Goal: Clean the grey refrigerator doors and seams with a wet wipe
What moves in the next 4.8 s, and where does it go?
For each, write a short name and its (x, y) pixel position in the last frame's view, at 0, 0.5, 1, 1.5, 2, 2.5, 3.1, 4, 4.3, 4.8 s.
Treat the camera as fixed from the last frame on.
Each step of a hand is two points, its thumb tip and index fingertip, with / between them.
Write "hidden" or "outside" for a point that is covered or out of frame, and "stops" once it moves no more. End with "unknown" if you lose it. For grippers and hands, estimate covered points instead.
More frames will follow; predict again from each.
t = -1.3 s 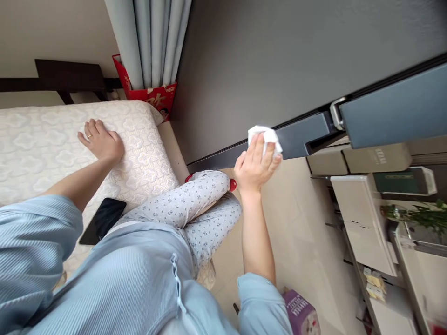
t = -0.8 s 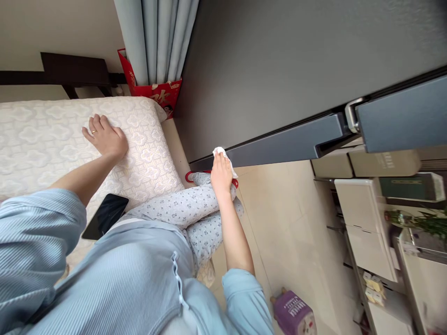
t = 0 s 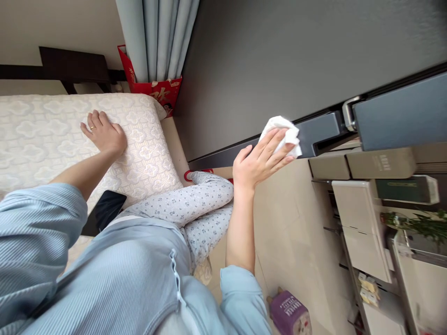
white wet wipe: (282, 133) (225, 155) (233, 152) (318, 118) (226, 151) (271, 134) (244, 143) (278, 127) (302, 119) (221, 151)
right hand: (251, 148)/(269, 131) (215, 167)/(218, 152) (220, 162)/(227, 149) (266, 134)/(301, 117) (218, 164)/(221, 149) (242, 147)/(263, 131) (226, 155)/(237, 140) (244, 141)/(268, 124) (257, 135)/(288, 117) (214, 162)/(217, 148)

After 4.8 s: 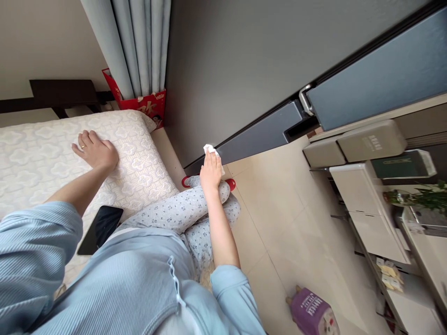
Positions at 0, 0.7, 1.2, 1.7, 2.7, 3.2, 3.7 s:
white wet wipe: (212, 153) (282, 116) (227, 147) (216, 149) (376, 97) (304, 148) (283, 145)
right hand: (206, 165)/(207, 151) (246, 132)/(271, 114) (221, 155)/(217, 142) (214, 158)/(208, 151) (324, 143)/(346, 104) (300, 171)/(304, 143) (289, 168)/(282, 142)

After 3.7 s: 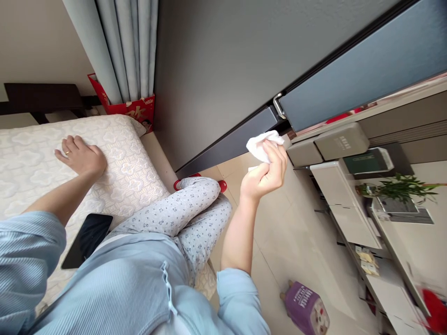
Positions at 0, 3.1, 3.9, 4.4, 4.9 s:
white wet wipe: (264, 145) hidden hidden hidden (262, 130)

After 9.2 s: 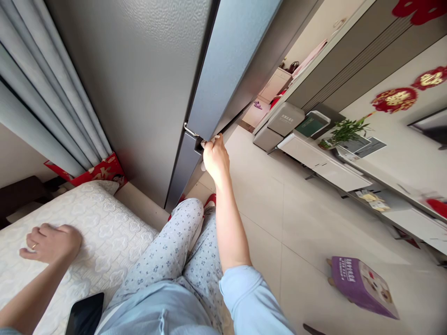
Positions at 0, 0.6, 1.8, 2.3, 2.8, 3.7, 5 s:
white wet wipe: (204, 165) (220, 150) hidden (231, 136) (223, 149) (207, 162) hidden
right hand: (206, 140)/(211, 132) (224, 129)/(225, 125) unknown

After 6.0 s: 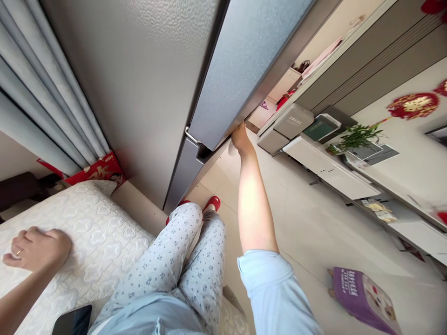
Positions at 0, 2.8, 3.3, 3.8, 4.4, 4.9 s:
white wet wipe: hidden hidden hidden (222, 158) (203, 174) (217, 162)
left hand: (48, 233)/(48, 235) (49, 231)/(37, 227) stops

